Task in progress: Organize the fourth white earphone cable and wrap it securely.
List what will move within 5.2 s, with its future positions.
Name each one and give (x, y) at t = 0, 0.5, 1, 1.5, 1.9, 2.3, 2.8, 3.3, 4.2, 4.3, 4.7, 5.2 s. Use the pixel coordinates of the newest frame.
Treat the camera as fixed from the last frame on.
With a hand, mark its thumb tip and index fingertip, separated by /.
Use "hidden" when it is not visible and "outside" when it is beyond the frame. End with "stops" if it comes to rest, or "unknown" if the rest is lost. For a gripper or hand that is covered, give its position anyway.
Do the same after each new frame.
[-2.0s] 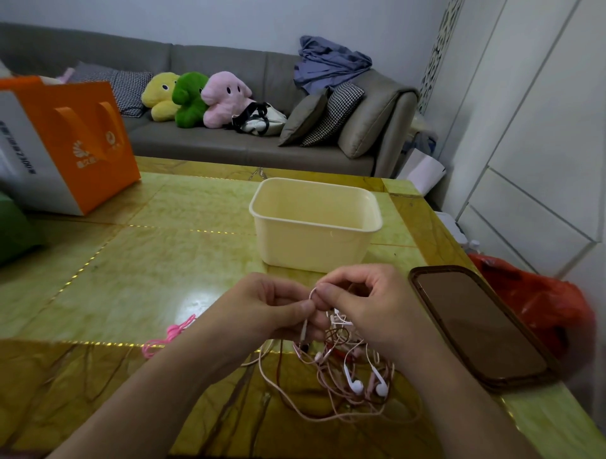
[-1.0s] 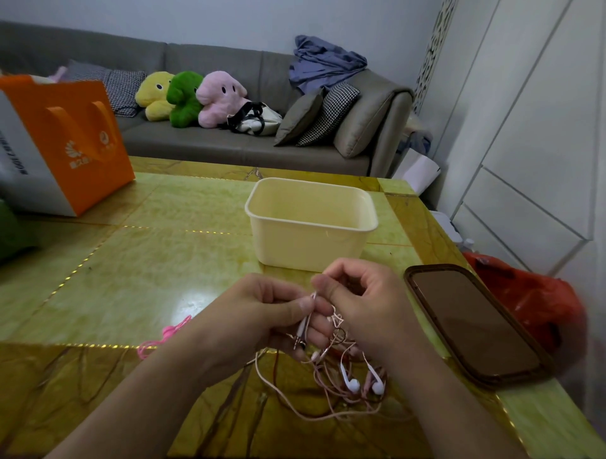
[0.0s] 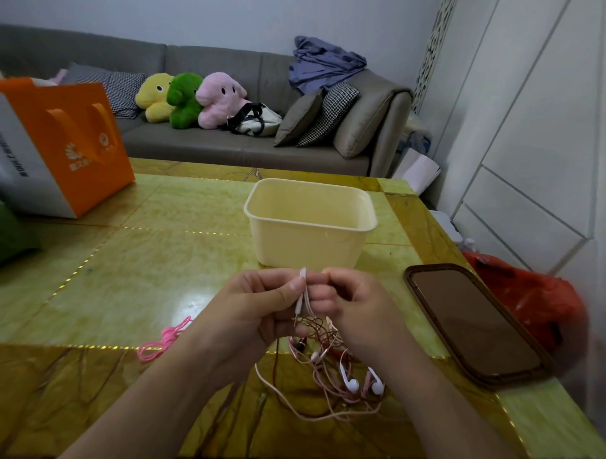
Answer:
white earphone cable: (304, 295) (285, 271) (301, 308) (289, 267) (296, 310) (290, 267) (293, 261) (292, 309) (296, 277) (295, 269) (289, 267) (287, 270)
left hand: (302, 286)/(326, 286) (287, 269)/(296, 259) (300, 289)/(315, 305) (290, 271)/(299, 255) (301, 279)/(311, 314) (281, 267)/(299, 261) (283, 263)/(307, 252) (301, 276)/(311, 320) (291, 270)/(317, 268) (287, 268)/(310, 259) (284, 264)/(301, 255) (286, 267)/(298, 262)
right hand: (311, 284)/(310, 301) (290, 319)/(297, 335) (314, 289)/(320, 308) (304, 299)/(303, 323) (323, 277)/(327, 299) (302, 306)/(303, 326) (309, 291)/(310, 315) (321, 279)/(325, 299) (312, 289)/(296, 295) (309, 294)/(299, 305) (298, 296)/(297, 311) (299, 291)/(301, 302)

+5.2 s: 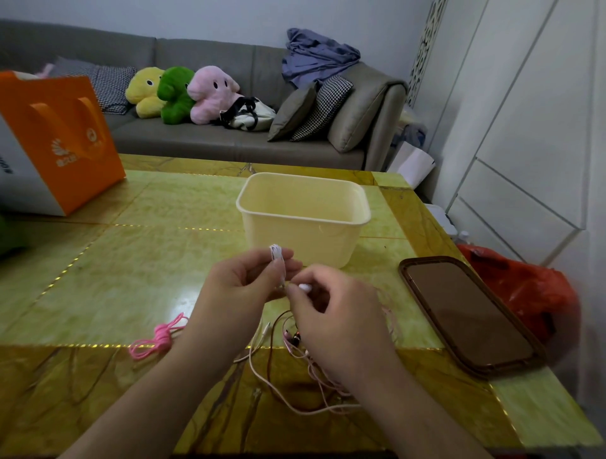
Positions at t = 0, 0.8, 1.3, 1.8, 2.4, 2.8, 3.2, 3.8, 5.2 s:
white earphone cable: (279, 264) (299, 286) (302, 283) (298, 279) (296, 273) (304, 263) (296, 308) (297, 303) (181, 255)
bunch of pink cable ties: (160, 337) (160, 337) (160, 337) (160, 337) (160, 337) (160, 337) (160, 337) (160, 337) (139, 342)
left hand: (278, 261)/(291, 255) (305, 306)/(324, 291) (311, 302)/(326, 298) (301, 280)/(315, 291) (294, 279)/(304, 277) (299, 274)/(307, 273) (298, 287)/(297, 286) (295, 288)/(296, 274) (164, 246)/(169, 241)
right hand: (291, 285)/(293, 296) (302, 279)/(299, 284) (292, 281)/(306, 287) (292, 286)/(309, 291) (313, 271)/(316, 273) (317, 261)/(315, 265) (301, 291)/(301, 294) (303, 286)/(306, 289) (163, 318)/(156, 324)

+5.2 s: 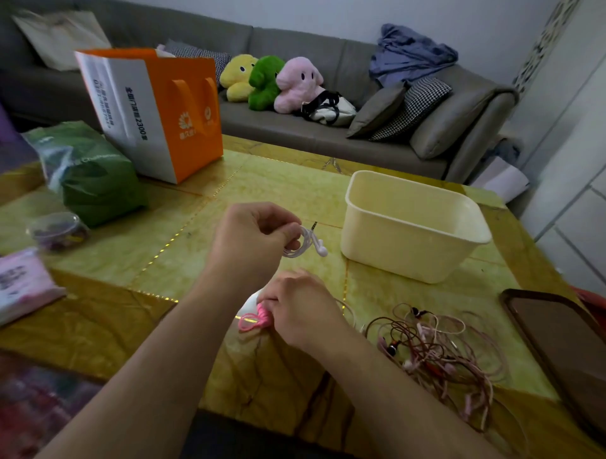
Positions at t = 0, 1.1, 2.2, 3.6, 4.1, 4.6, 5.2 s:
white earphone cable: (304, 242) (318, 250) (325, 253) (328, 255) (329, 255) (329, 255) (334, 258)
pink magnetic cable tie: hidden hidden hidden hidden hidden (278, 354) (334, 307)
bunch of pink cable ties: (259, 317) (268, 319) (281, 309) (276, 319) (270, 322) (299, 308) (299, 308)
left hand: (290, 230)/(296, 226) (305, 236)/(312, 235) (312, 239)/(319, 239) (314, 241)/(321, 241) (315, 241)/(323, 241) (317, 242)/(324, 242) (326, 240)/(333, 237)
right hand: (267, 298)/(258, 301) (276, 314)/(280, 310) (281, 307)/(289, 311) (278, 324)/(277, 315) (277, 326)/(285, 328) (282, 321)/(278, 326) (342, 305)/(344, 302)

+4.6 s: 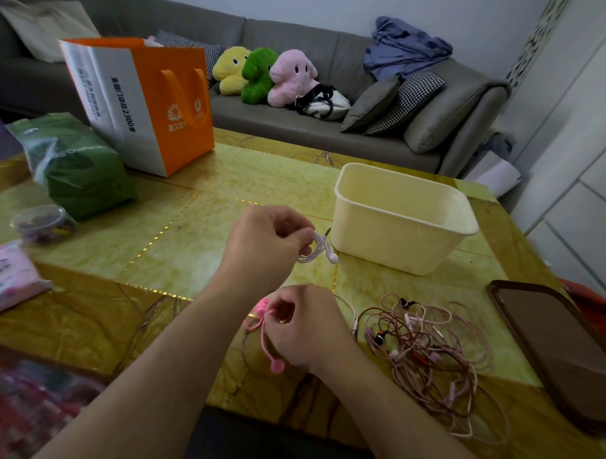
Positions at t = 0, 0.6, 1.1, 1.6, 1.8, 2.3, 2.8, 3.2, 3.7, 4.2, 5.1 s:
white earphone cable: (316, 246) (321, 249) (372, 290) (381, 298) (378, 297) (379, 272) (369, 256) (350, 251) (346, 249) (347, 248) (341, 245)
pink magnetic cable tie: (266, 344) (318, 297) (385, 304) (403, 319) (392, 311) (389, 284) (382, 265) (373, 260) (373, 262) (370, 262) (370, 257)
left hand: (304, 233)/(311, 233) (312, 231)/(319, 227) (375, 269)/(377, 264) (386, 275)/(391, 273) (384, 273)/(392, 271) (373, 255)/(378, 253) (362, 240)/(363, 236) (342, 235)/(347, 234) (338, 234)/(344, 233) (339, 233)/(343, 231) (333, 230)/(336, 228)
right hand: (270, 311)/(266, 317) (328, 294)/(328, 291) (390, 275)/(392, 270) (393, 282)/(403, 280) (394, 280)/(399, 278) (440, 269)/(436, 273) (384, 292)/(380, 292) (397, 281)/(395, 276) (398, 289)/(399, 281) (393, 292)/(388, 278) (403, 286)/(389, 276)

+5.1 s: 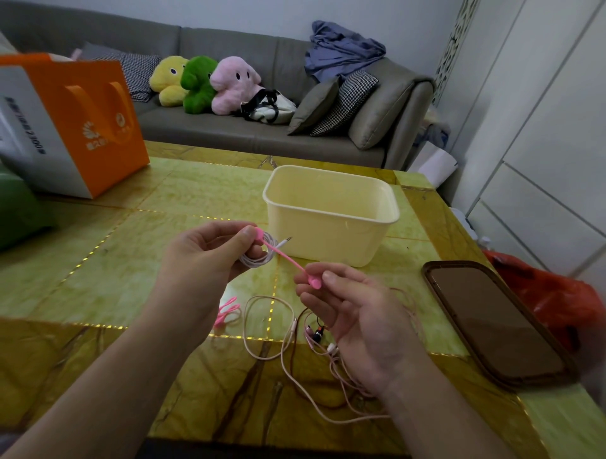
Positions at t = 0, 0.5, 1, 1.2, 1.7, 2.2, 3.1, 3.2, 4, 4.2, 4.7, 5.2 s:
white earphone cable: (260, 249) (263, 248) (266, 246) (261, 245) (231, 224) (216, 216) (209, 213) (209, 214) (220, 212) (229, 216) (223, 217) (215, 215)
pink magnetic cable tie: (287, 257) (287, 259) (288, 262) (284, 258) (248, 241) (230, 230) (222, 221) (223, 223) (226, 225) (237, 235) (229, 231) (223, 226)
bunch of pink cable ties: (226, 311) (226, 311) (226, 311) (226, 311) (226, 311) (226, 311) (202, 294) (197, 295) (188, 308) stops
left hand: (249, 235)/(253, 233) (251, 234)/(256, 231) (256, 237)/(258, 229) (252, 235)/(254, 228) (218, 217)/(223, 210) (205, 210)/(206, 204) (196, 208)/(199, 200) (196, 209)/(201, 201) (206, 210)/(214, 198) (216, 212)/(224, 200) (209, 214)/(213, 205) (200, 211)/(203, 202)
right hand: (320, 281)/(305, 274) (313, 286)/(306, 276) (321, 287)/(310, 280) (322, 292)/(308, 276) (266, 317)/(263, 312) (236, 310)/(207, 314) (208, 313)/(201, 315) (204, 311)/(199, 315) (240, 305)/(218, 286) (243, 281)/(230, 262) (224, 301)/(231, 285) (201, 305)/(205, 302)

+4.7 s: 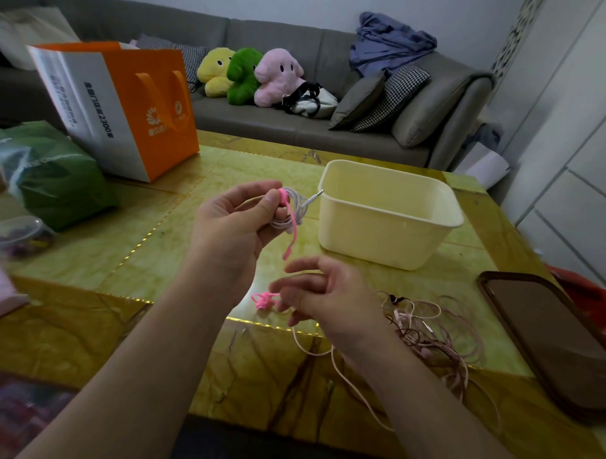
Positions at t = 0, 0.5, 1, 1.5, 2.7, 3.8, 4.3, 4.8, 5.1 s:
white earphone cable: (289, 208) (280, 206) (285, 209) (288, 208) (332, 243) (329, 243) (329, 244) (330, 245) (334, 248)
pink magnetic cable tie: (294, 223) (287, 218) (293, 222) (298, 220) (341, 267) (336, 267) (337, 265) (343, 266) (347, 271)
bunch of pink cable ties: (264, 301) (250, 296) (252, 295) (259, 296) hidden hidden hidden hidden hidden
left hand: (276, 204)/(281, 196) (266, 201)/(270, 192) (271, 205)/(274, 196) (276, 204)/(281, 195) (321, 234)/(325, 228) (318, 234)/(321, 228) (316, 233)/(320, 227) (319, 236)/(323, 230) (322, 239)/(325, 232)
right hand: (283, 293)/(289, 277) (254, 295)/(257, 291) (262, 300)/(255, 299) (286, 289)/(286, 290) (351, 300)/(351, 298) (337, 302)/(338, 300) (338, 309)/(339, 300) (345, 314)/(351, 295) (346, 319)/(355, 297)

